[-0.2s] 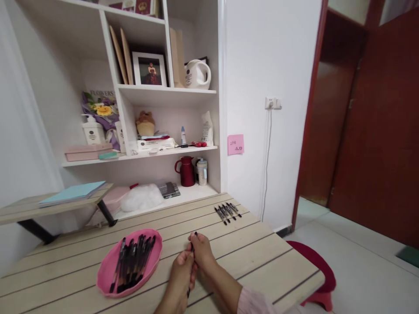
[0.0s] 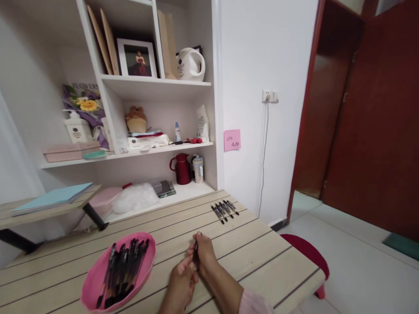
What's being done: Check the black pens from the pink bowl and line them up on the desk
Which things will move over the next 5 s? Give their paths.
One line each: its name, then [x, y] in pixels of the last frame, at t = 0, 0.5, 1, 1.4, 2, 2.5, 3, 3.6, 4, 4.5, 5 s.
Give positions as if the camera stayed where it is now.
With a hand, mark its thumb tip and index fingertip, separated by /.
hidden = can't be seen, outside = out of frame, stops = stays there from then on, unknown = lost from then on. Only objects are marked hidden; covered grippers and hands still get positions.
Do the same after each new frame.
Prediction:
black pen: [194, 263] [189, 273] [188, 270] [187, 268] [186, 270] [185, 269] [193, 244] [198, 245] [193, 247] stops
pen cap: [196, 242] [202, 239] [198, 236] [200, 234] [199, 234] [202, 232] [203, 247] [216, 215] [207, 220] [205, 228] [208, 235]
left hand: [196, 258]/[196, 256] [194, 257]/[192, 255] [192, 254]/[192, 256] [192, 249]/[194, 253] [190, 251]/[193, 256] [190, 253]/[193, 255] [193, 236]/[190, 233] [199, 235]/[196, 232] [195, 234]/[194, 233] stops
right hand: [197, 230]/[194, 238] [196, 230]/[199, 236] [189, 237]/[194, 243] [191, 233]/[195, 240] [190, 234]/[193, 241] [195, 229]/[196, 232] [198, 256]/[201, 255] [217, 220]/[216, 220] [209, 224]/[209, 225] [205, 233]/[204, 233] [218, 223]/[216, 225]

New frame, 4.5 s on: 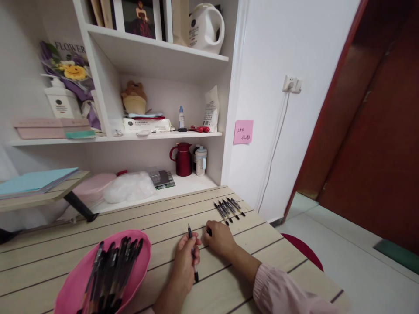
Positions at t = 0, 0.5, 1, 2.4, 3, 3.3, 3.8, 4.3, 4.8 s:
black pen: [193, 254] [193, 254] [193, 254] [193, 253] [193, 254] [193, 254] [193, 255] [193, 254] [189, 246]
pen cap: [209, 231] [213, 240] [215, 240] [214, 232] [216, 214] stops
left hand: [198, 238]/[196, 237] [198, 237]/[196, 236] [198, 237]/[196, 236] [199, 238]/[197, 237] [199, 237]/[197, 237] [200, 238]/[197, 237] [199, 238]/[197, 237] [197, 237]/[197, 238] [186, 232]/[188, 233]
right hand: [208, 235]/[207, 235] [223, 224]/[220, 226] [231, 242]/[228, 246] [222, 237]/[222, 239] [220, 218]/[222, 220] [220, 218]/[222, 219] [222, 221]/[223, 222] [222, 219]/[222, 221] [198, 260]/[199, 265]

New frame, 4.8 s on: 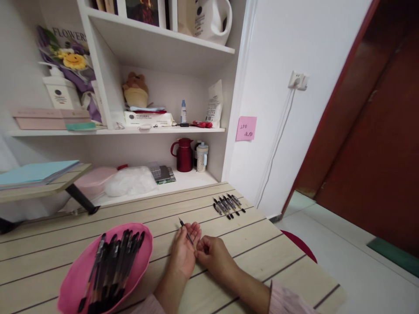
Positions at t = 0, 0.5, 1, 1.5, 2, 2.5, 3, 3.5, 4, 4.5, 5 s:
black pen: [191, 240] [216, 214] stops
black pen: hidden hidden hidden hidden hidden hidden [178, 258] [190, 278] [185, 278] stops
pen cap: hidden hidden hidden hidden hidden hidden [184, 232] [212, 235] [206, 242] [198, 250] [200, 249]
left hand: [187, 227]/[189, 227] [186, 225]/[193, 222] [189, 226]/[195, 223] [190, 226]/[195, 223] [193, 224]/[195, 222] [124, 254]/[121, 259] [183, 254]/[177, 254] [199, 264]/[194, 261] [191, 255]/[193, 262] [191, 255]/[192, 261] [190, 255]/[193, 258]
right hand: [199, 253]/[200, 258] [224, 223]/[222, 223] [223, 220]/[223, 219] [222, 218]/[222, 218] [211, 241]/[211, 242] [193, 263]/[194, 266] [189, 233]/[184, 243] [208, 218]/[207, 221] [190, 233]/[194, 243] [190, 235]/[189, 242] [192, 234]/[190, 241]

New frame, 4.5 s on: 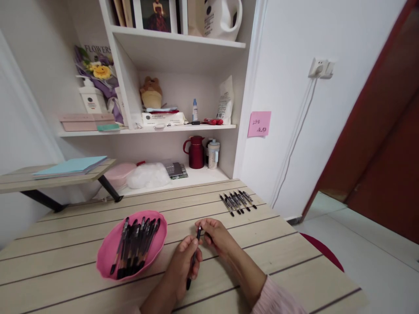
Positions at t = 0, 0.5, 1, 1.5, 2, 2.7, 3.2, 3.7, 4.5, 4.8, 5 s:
pen cap: [207, 235] [208, 235] [216, 229] [216, 223] [217, 222] [220, 204] stops
right hand: [199, 221]/[199, 228] [201, 221]/[200, 228] [211, 215]/[207, 220] [216, 212]/[212, 215] [224, 225]/[223, 228] [224, 207]/[224, 209] [229, 211]/[227, 212] [223, 211]/[225, 209] stops

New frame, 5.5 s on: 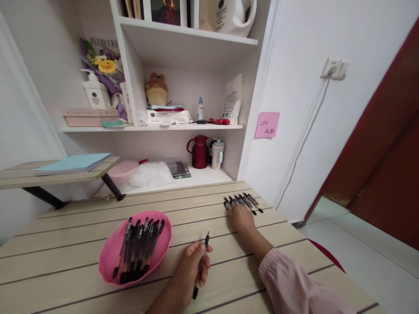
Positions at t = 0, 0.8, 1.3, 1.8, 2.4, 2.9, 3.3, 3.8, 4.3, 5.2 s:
black pen: [201, 266] [213, 225] [224, 208] stops
black pen: hidden hidden hidden hidden hidden [213, 252] [211, 269] [213, 269] [214, 270] [243, 277]
pen cap: hidden hidden hidden hidden hidden [218, 228] [241, 220] [274, 221] [270, 220] [278, 229]
left hand: [205, 243]/[210, 250] [196, 237]/[198, 232] [200, 240]/[202, 237] [188, 239]/[189, 236] [154, 243]/[152, 245] [222, 254]/[214, 253] [221, 265]/[219, 259] [222, 264]/[220, 261] [224, 266]/[221, 260] [251, 265]/[249, 265]
right hand: [231, 213]/[233, 213] [221, 236]/[220, 240] [229, 216]/[229, 218] [212, 234]/[213, 238] [205, 244]/[208, 254] [218, 216]/[215, 223] [241, 211]/[244, 210] [276, 226]/[272, 220] [273, 225]/[272, 224] [284, 235]/[282, 234]

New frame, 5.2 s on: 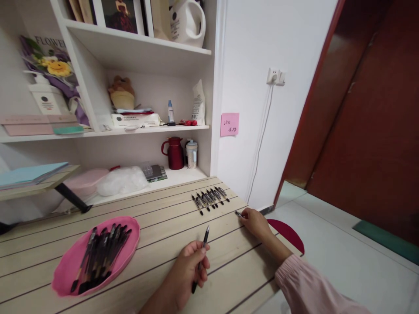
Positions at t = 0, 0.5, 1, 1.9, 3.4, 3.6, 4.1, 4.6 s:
black pen: [200, 260] [211, 261] [210, 267] [206, 261] [205, 262] [206, 260] [210, 243] [241, 221]
left hand: [207, 247]/[208, 249] [219, 248]/[215, 250] [217, 246]/[215, 252] [210, 242]/[211, 248] [208, 242]/[210, 247] [207, 242]/[208, 245] [202, 240]/[204, 235] [202, 241]/[210, 240]
right hand: [243, 219]/[243, 218] [246, 216]/[247, 216] [210, 227]/[214, 237] [209, 223]/[207, 229] [254, 223]/[252, 220] [251, 224]/[252, 223] [221, 257]/[220, 261] [249, 230]/[249, 232]

